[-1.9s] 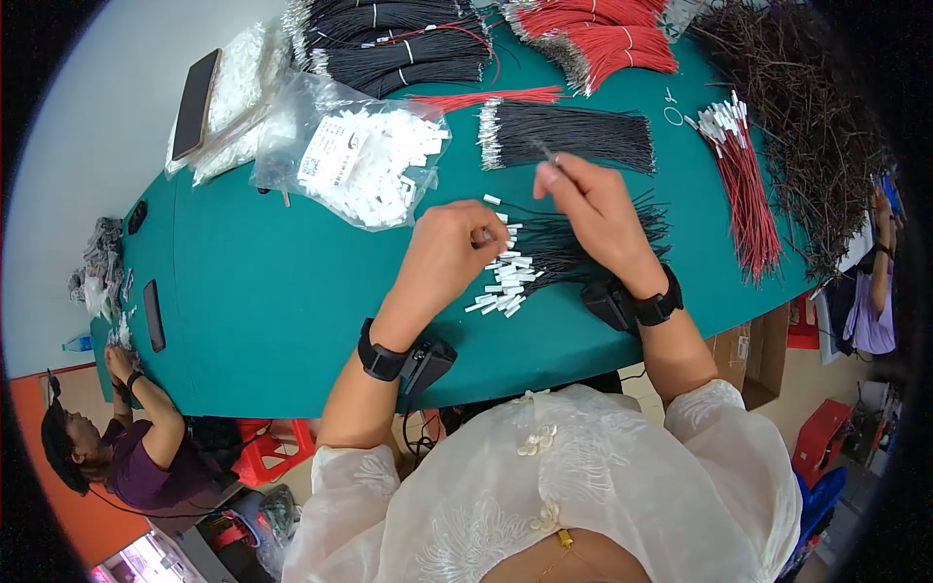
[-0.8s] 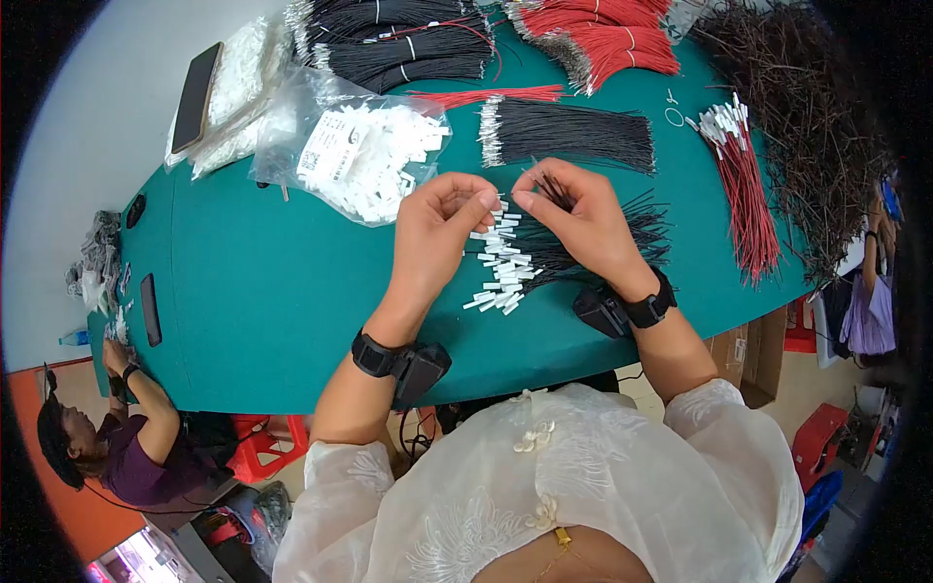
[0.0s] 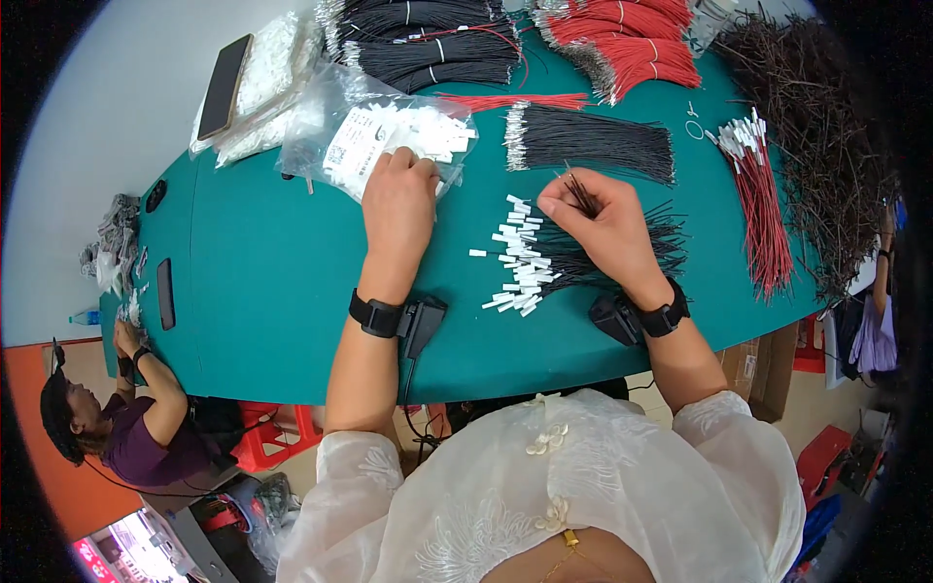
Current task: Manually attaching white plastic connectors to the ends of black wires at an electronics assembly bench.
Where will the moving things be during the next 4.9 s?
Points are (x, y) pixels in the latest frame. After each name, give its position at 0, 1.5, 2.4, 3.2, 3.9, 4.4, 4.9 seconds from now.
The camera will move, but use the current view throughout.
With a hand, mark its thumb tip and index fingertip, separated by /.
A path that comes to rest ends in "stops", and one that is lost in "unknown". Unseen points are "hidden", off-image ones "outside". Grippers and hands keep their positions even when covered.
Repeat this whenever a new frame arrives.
small bunch of black wires: (582, 194) (595, 196) (589, 202) (572, 175) (564, 182) (559, 187) (557, 197)
white plastic connector: hidden (507, 192) (521, 206) hidden hidden hidden hidden
left hand: (431, 177)/(433, 173) (505, 200)/(503, 181) (516, 214)/(515, 195) (516, 230)/(514, 213) (379, 162)/(358, 170) (378, 158)/(364, 148) (440, 179)/(439, 170)
right hand: (546, 206)/(550, 205) (552, 203)/(553, 198) (549, 209)/(550, 207) (563, 180)/(565, 195) unknown

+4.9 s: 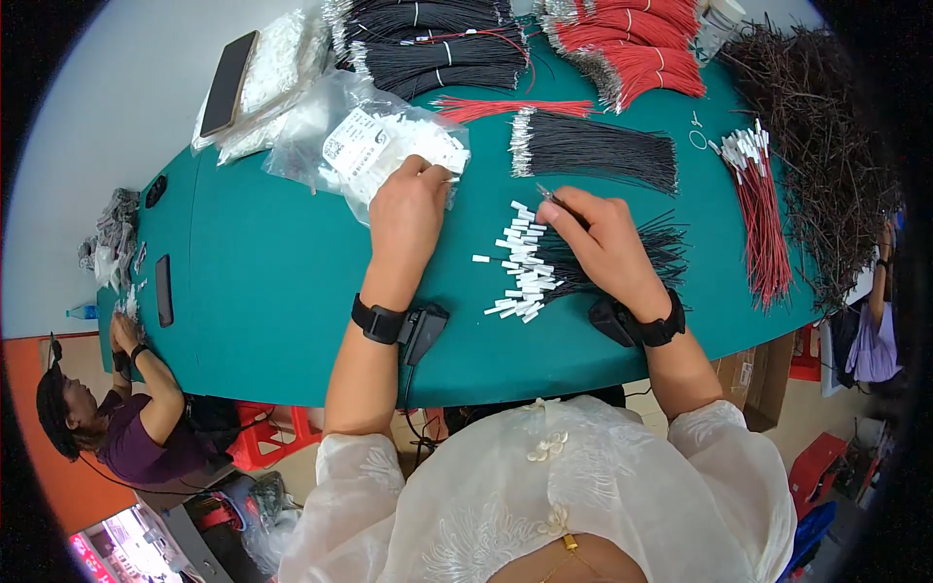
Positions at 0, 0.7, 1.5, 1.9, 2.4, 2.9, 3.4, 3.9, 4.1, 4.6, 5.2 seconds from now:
small bunch of black wires: (561, 206) (586, 202) (593, 201) (591, 201) (591, 199) (588, 201) (584, 207) (582, 211) (577, 211) (573, 184) (565, 192)
white plastic connector: hidden (514, 196) (517, 200) (518, 202) (520, 200) (521, 201) (527, 208) (534, 214) (534, 213) hidden hidden
left hand: (444, 184)/(443, 174) (509, 201)/(513, 191) unknown
right hand: (551, 207)/(553, 218) (553, 206)/(551, 203) (558, 211)/(560, 207) (558, 208)/(564, 207) (561, 208)/(570, 213) (558, 210)/(570, 217) (554, 214)/(559, 219) (552, 214)/(556, 220) (548, 219)/(553, 223) (569, 194)/(569, 207) (556, 205)/(553, 209)

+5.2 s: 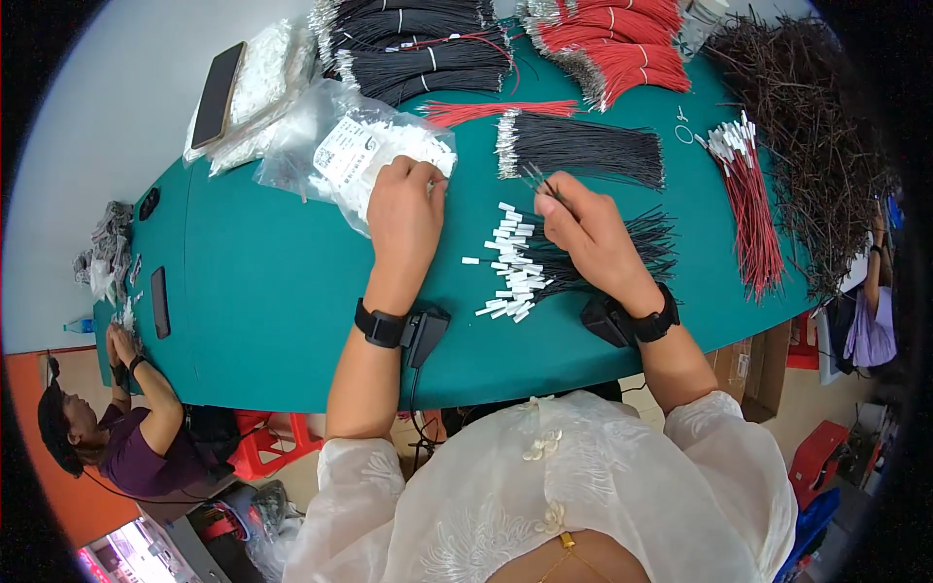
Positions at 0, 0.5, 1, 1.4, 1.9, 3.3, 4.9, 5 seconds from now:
small bunch of black wires: (551, 191) (562, 197) (576, 195) (576, 197) (578, 197) (575, 204) (561, 201) (560, 198)
white plastic connector: hidden (480, 189) (498, 198) (499, 192) (502, 193) (509, 205) hidden hidden
white plastic connector: hidden (470, 203) (466, 228) hidden hidden hidden (469, 192) (471, 190)
left hand: (440, 185)/(436, 177) (468, 179)/(477, 174) (482, 194)/(493, 184) (485, 192)/(491, 181) (490, 193)/(494, 184) (501, 197)/(505, 204) (478, 192)/(497, 173) (481, 192)/(499, 173)

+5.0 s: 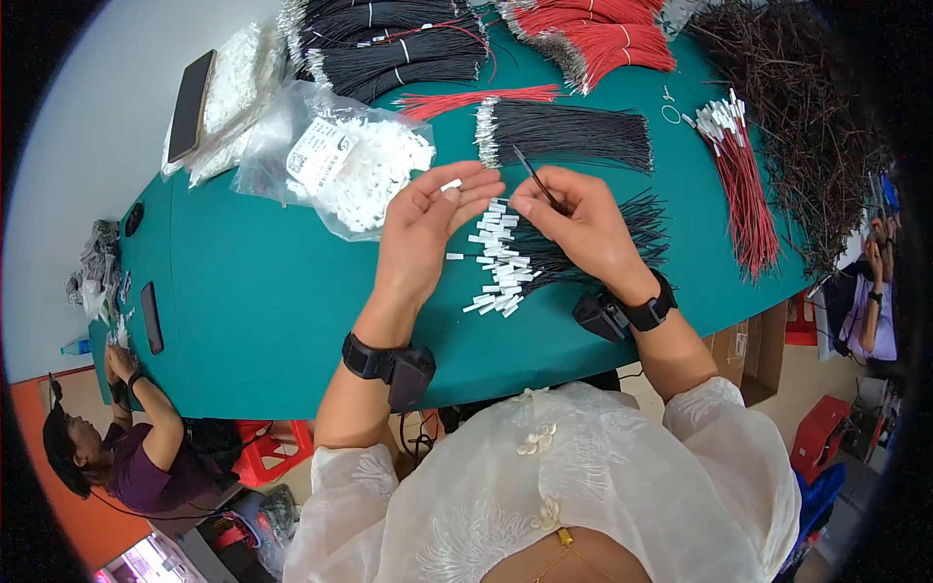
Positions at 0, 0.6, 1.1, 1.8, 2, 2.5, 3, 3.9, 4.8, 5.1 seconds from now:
small bunch of black wires: (544, 188) (537, 185) (547, 184) (553, 180) (552, 181) (552, 187) (550, 184) (551, 186) (531, 185) (524, 185)
white plastic connector: (450, 185) (479, 188) (474, 193) (472, 186) (472, 186) (481, 186) (481, 186) (489, 192) (503, 206) (466, 195)
left hand: (461, 186)/(480, 165) (476, 189)/(490, 173) (476, 196)/(488, 176) (474, 193)/(481, 173) (472, 189)/(479, 174) (466, 189)/(473, 178) (467, 189)/(472, 177) (477, 196)/(479, 181) (492, 208)/(493, 197) (492, 210)/(491, 201)

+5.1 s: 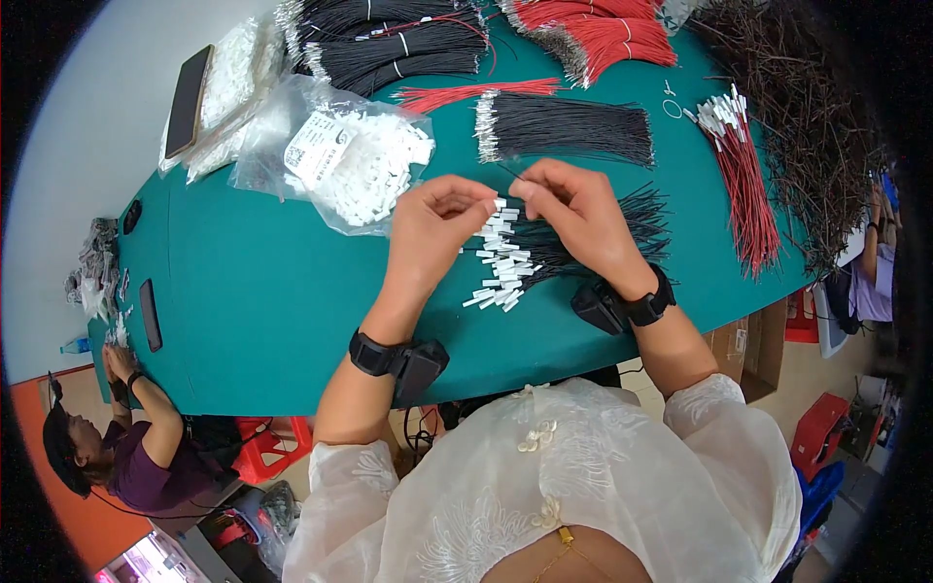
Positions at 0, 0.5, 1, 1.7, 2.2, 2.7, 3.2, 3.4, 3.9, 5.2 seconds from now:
small bunch of black wires: (525, 179) (534, 175) (526, 183) (530, 166) (520, 188) (530, 193) (529, 176) (538, 167) (555, 177) (554, 187)
left hand: (492, 204)/(491, 195) (428, 177)/(425, 168) (426, 173)/(420, 164) (430, 165)/(429, 158) (479, 185)/(482, 176) (476, 184)/(476, 179) (483, 186)/(483, 185) (484, 189)/(484, 188) (479, 185)/(485, 173) (485, 194)/(488, 181)
right hand: (524, 192)/(525, 197) (527, 182)/(525, 189) (535, 203)/(540, 191) (538, 190)/(545, 187) (521, 198)/(523, 204) (517, 205)/(517, 209) (521, 186)/(514, 205) (525, 180)/(515, 198) (523, 189)/(527, 192) (522, 198)/(528, 202)

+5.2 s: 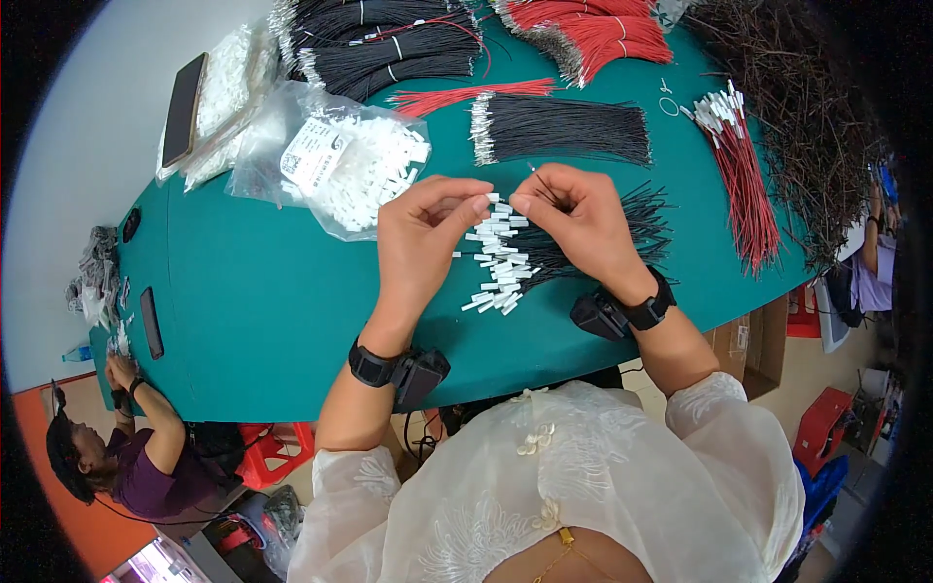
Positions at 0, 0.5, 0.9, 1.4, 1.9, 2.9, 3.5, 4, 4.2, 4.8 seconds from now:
white plastic connector: hidden hidden hidden hidden hidden hidden (460, 184) (477, 182) stops
left hand: (480, 197)/(483, 184) (488, 204)/(491, 192) (491, 206)/(494, 197) (491, 204)/(492, 194) (494, 204)/(497, 196) (415, 182)/(409, 175) (449, 174)/(463, 173) (462, 182)/(478, 170) (465, 185)/(479, 171) (473, 195)/(472, 175)

